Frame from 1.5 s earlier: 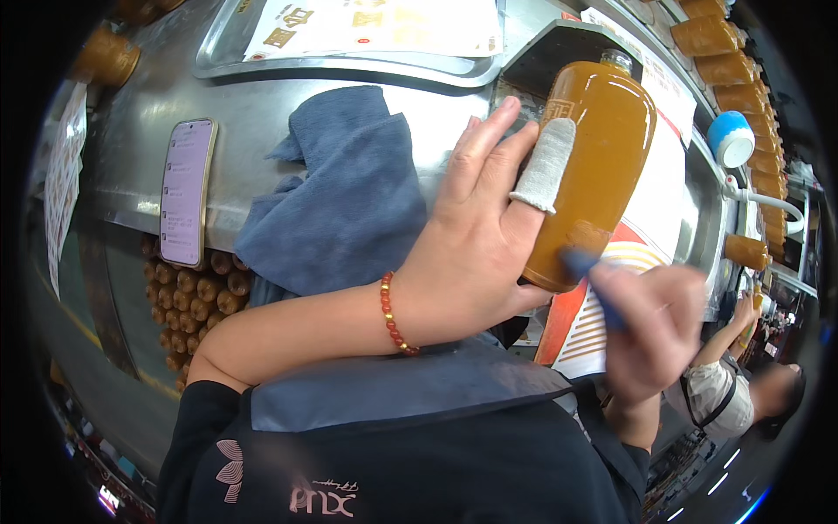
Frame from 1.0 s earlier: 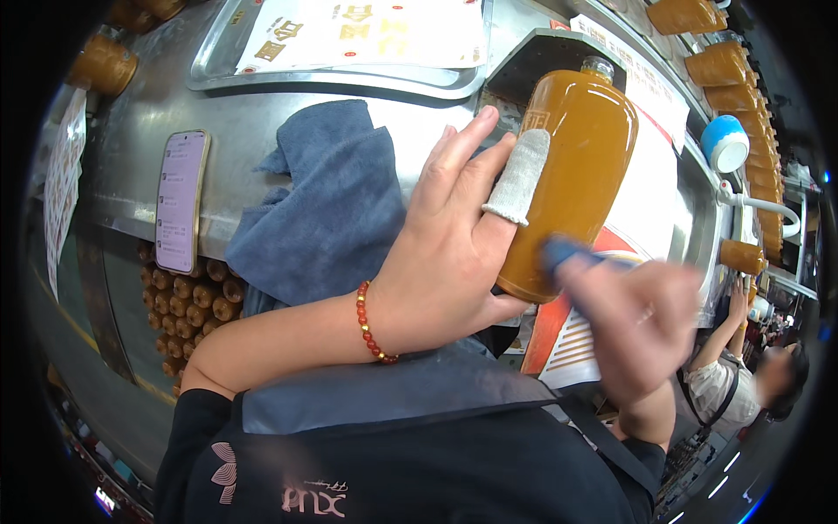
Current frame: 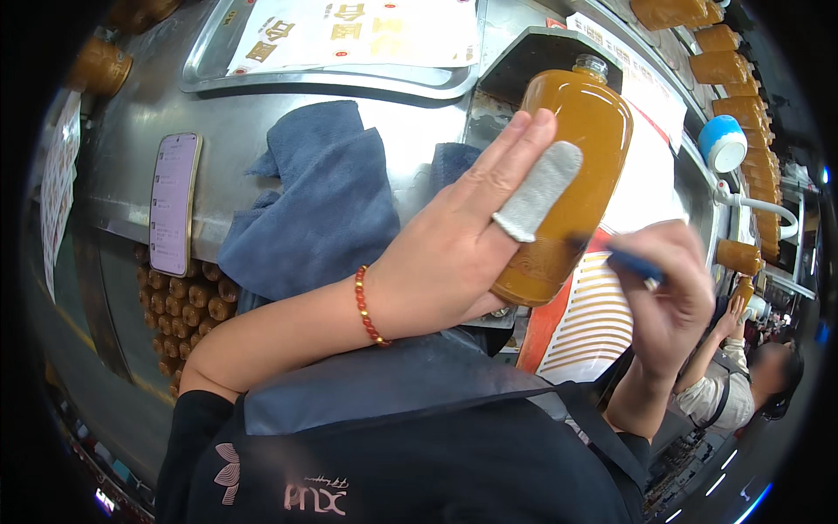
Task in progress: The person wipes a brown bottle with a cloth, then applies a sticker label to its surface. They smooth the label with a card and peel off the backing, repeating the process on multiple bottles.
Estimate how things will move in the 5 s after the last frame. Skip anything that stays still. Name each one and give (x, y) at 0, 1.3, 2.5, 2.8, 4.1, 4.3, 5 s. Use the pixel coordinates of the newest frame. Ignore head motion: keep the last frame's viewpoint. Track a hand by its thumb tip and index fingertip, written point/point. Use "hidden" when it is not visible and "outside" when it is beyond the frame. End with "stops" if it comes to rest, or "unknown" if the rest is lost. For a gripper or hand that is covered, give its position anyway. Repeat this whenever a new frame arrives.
brown bottle with gold labels: (568, 181) (575, 173) (558, 182) (556, 181) (545, 172) (542, 172) (550, 176)
blue scraper card: (628, 261) (557, 269) (565, 296) (586, 282) (622, 287) (617, 289) (547, 304)
left hand: (535, 275)/(570, 159) (530, 274)/(561, 177) (519, 281)/(537, 132) (517, 279)/(541, 133) (547, 266)/(496, 194) (526, 281)/(494, 178) (531, 292)/(516, 164)
right hand: (610, 274)/(610, 234) (565, 311)/(546, 267) (572, 322)/(577, 287) (583, 303)/(598, 274) (594, 291)/(629, 270) (587, 294)/(624, 271) (571, 320)/(583, 282)

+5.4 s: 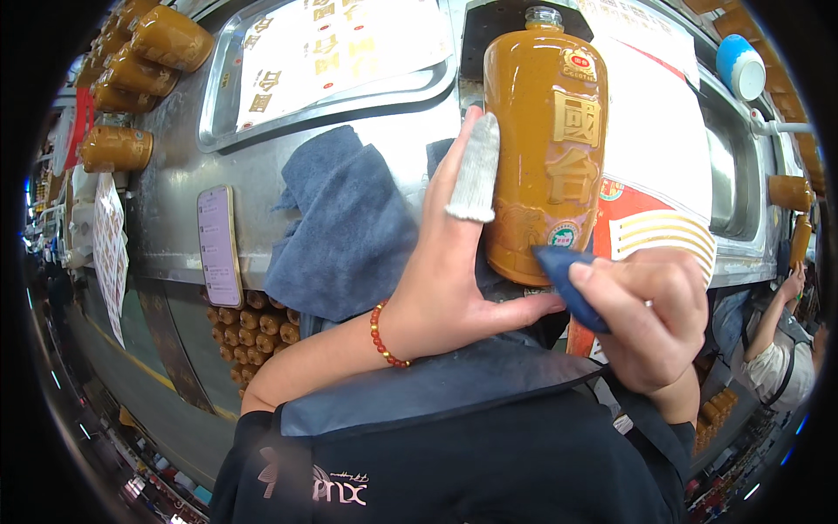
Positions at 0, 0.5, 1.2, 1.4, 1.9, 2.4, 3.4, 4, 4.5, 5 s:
brown bottle with gold labels: (543, 151) (538, 147) (539, 149) (540, 151) (549, 151) (549, 152) (537, 150) (541, 151) (560, 146) (560, 148)
blue scraper card: (568, 283) (645, 254) (612, 232) (614, 236) (610, 244) (578, 277) (610, 257) (634, 278) (579, 299) (563, 273)
left hand: (545, 289)/(487, 117) (521, 289)/(530, 235) (533, 288)/(504, 133) (538, 280)/(510, 126) (540, 277)/(516, 131) (540, 279)/(516, 129) (525, 280)/(491, 125) (537, 288)/(521, 150) (529, 258)/(521, 163) (536, 260)/(521, 136)
right hand: (601, 301)/(591, 255) (627, 260)/(652, 227) (596, 251)/(610, 219) (601, 255)/(606, 228) (603, 259)/(605, 227) (607, 289)/(600, 249) (601, 249)/(612, 241) (612, 280)/(639, 262) (567, 334)/(571, 286) (586, 300)/(570, 253)

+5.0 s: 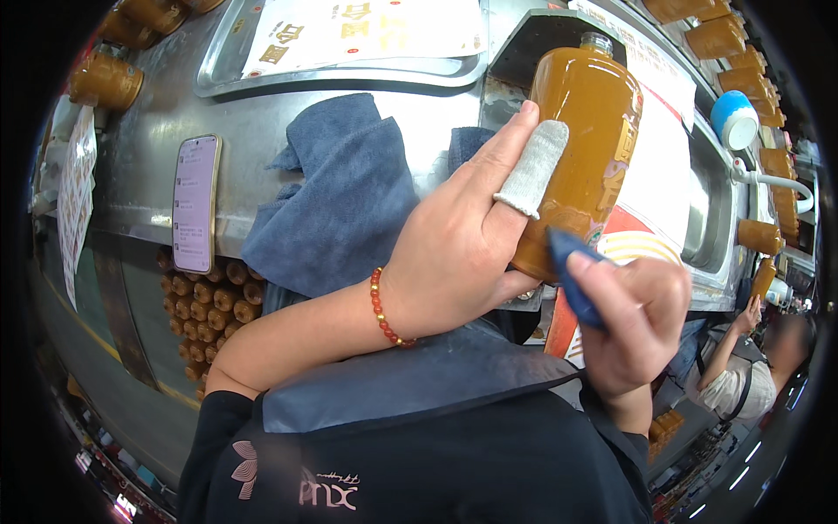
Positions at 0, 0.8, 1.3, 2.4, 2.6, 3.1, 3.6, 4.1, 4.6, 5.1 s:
brown bottle with gold labels: (580, 160) (567, 161) (559, 161) (559, 161) (559, 161) (548, 154) (544, 150) (551, 154) (553, 159) (559, 161)
blue scraper card: (571, 272) (598, 271) (648, 292) (659, 324) (646, 324) (546, 305) (545, 295) (614, 288) (590, 263) (598, 262)
crumpled blue cloth: (333, 194) (333, 194) (355, 190) (568, 282) (468, 287) (341, 187) stops
left hand: (540, 259)/(560, 141) (530, 267)/(531, 125) (374, 255)/(372, 179) (551, 362)/(570, 330) (453, 347)/(476, 278) (529, 215)/(504, 74) (559, 227)/(523, 84) (551, 291)/(518, 97) (538, 283)/(553, 115) (546, 282)/(562, 111)
right hand: (585, 301)/(586, 254) (589, 308)/(597, 261) (625, 287)/(652, 267) (639, 319)/(667, 311) (626, 323)/(654, 313) (535, 317)/(555, 277) (525, 311)/(556, 275) (581, 297)/(615, 270) (598, 297)/(609, 256) (603, 302)/(609, 255)

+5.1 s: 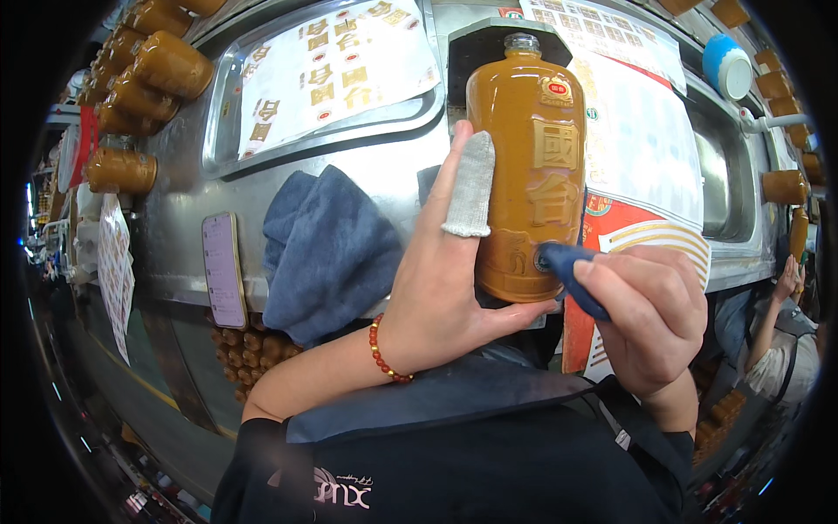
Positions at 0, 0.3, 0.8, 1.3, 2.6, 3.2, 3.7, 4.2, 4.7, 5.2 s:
brown bottle with gold labels: (526, 176) (527, 174) (528, 173) (526, 177) (495, 173) (484, 168) (474, 166) (491, 169) (494, 172) (538, 168)
blue scraper card: (574, 275) (541, 303) (583, 198) (637, 64) (616, 224) (604, 262) (599, 271) (625, 270) (568, 281) (626, 238)
right hand: (590, 314)/(579, 268) (577, 316)/(566, 279) (600, 203)/(575, 175) (619, 92)/(620, 61) (597, 230)/(606, 213) (594, 253)/(607, 237) (591, 262)/(603, 246) (619, 259)/(626, 252) (585, 301)/(586, 273) (631, 255)/(623, 224)

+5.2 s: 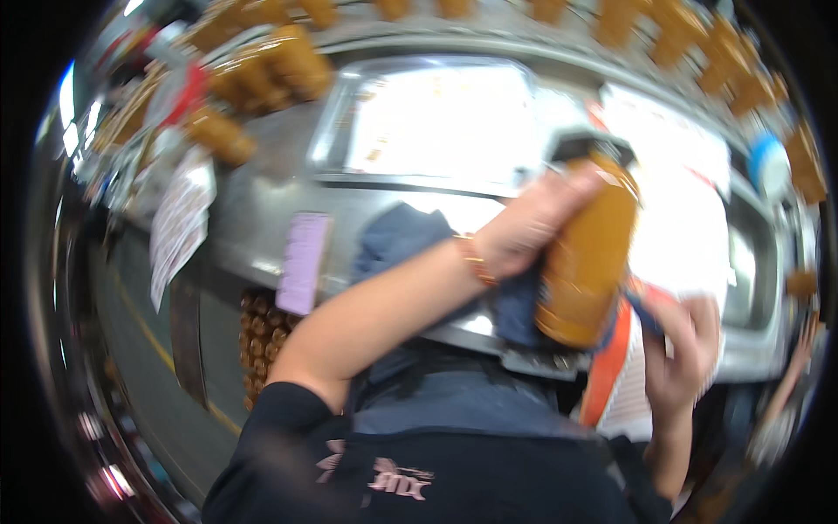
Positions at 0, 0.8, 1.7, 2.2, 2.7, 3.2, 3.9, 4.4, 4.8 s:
brown bottle with gold labels: (587, 249) (264, 101) stops
blue scraper card: (644, 314) (706, 282) hidden hidden hidden hidden hidden hidden (635, 301)
stack of label sheets: (179, 223) (179, 223) (179, 223) (179, 223) (179, 223) (179, 223) (179, 223) (170, 215) (164, 213)
left hand: (594, 182)/(610, 192) (261, 75)/(223, 87) (263, 138)/(260, 144) (243, 153)/(237, 155) (246, 149)/(232, 154) (242, 149)/(225, 158) (214, 211)/(221, 204) (172, 225)/(174, 223) (154, 223)/(154, 223)
right hand: (646, 330)/(643, 301) (702, 291)/(715, 270) (686, 298)/(700, 276) (674, 303)/(683, 284) (656, 302)/(665, 284) (647, 303)/(656, 282) (636, 286)/(648, 260) (602, 295)/(625, 267) (626, 304)/(644, 277)

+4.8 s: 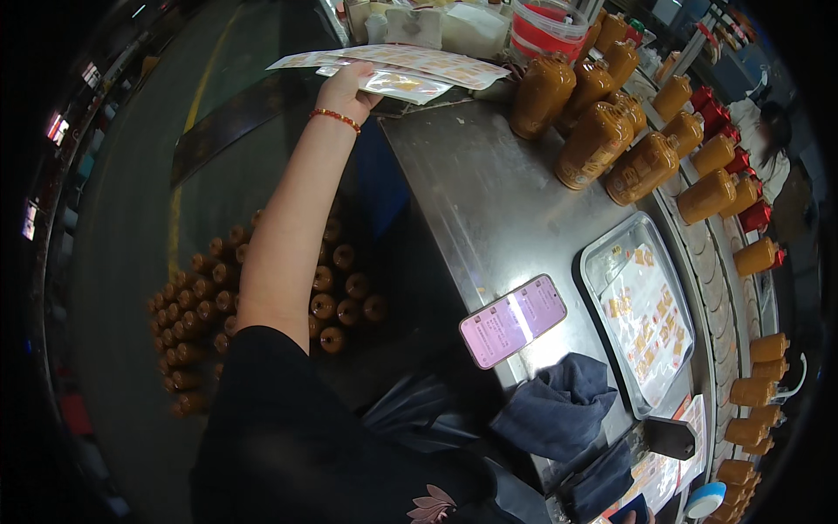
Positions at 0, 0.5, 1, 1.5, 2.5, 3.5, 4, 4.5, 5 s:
blue scraper card: (631, 512) hidden hidden hidden (743, 386) (738, 410) (736, 422) (730, 434) (647, 523)
stack of label sheets: (393, 71) (404, 91) (400, 87) (401, 83) (464, 108) stops
plain brown bottle: hidden hidden hidden hidden (742, 385) (713, 499) (734, 404) (732, 419) (740, 485)
plain brown bottle: hidden hidden hidden hidden (744, 231) (744, 231) (736, 267) (743, 304) (692, 483)
left hand: (371, 64)/(366, 59) (368, 97)/(367, 93) (370, 92)/(369, 83) (350, 86)/(362, 79) (570, 336)/(577, 324) (726, 415)/(736, 351) (743, 275)/(742, 215) (746, 311)/(744, 265) (724, 438)/(718, 423)
right hand: (631, 512)/(639, 506) (633, 509)/(642, 501) (627, 505)/(635, 497) (621, 514)/(629, 506) (759, 370)/(759, 377) (734, 509)/(733, 505) (755, 405)/(755, 406) (752, 420)/(758, 421) (672, 493)/(689, 453)

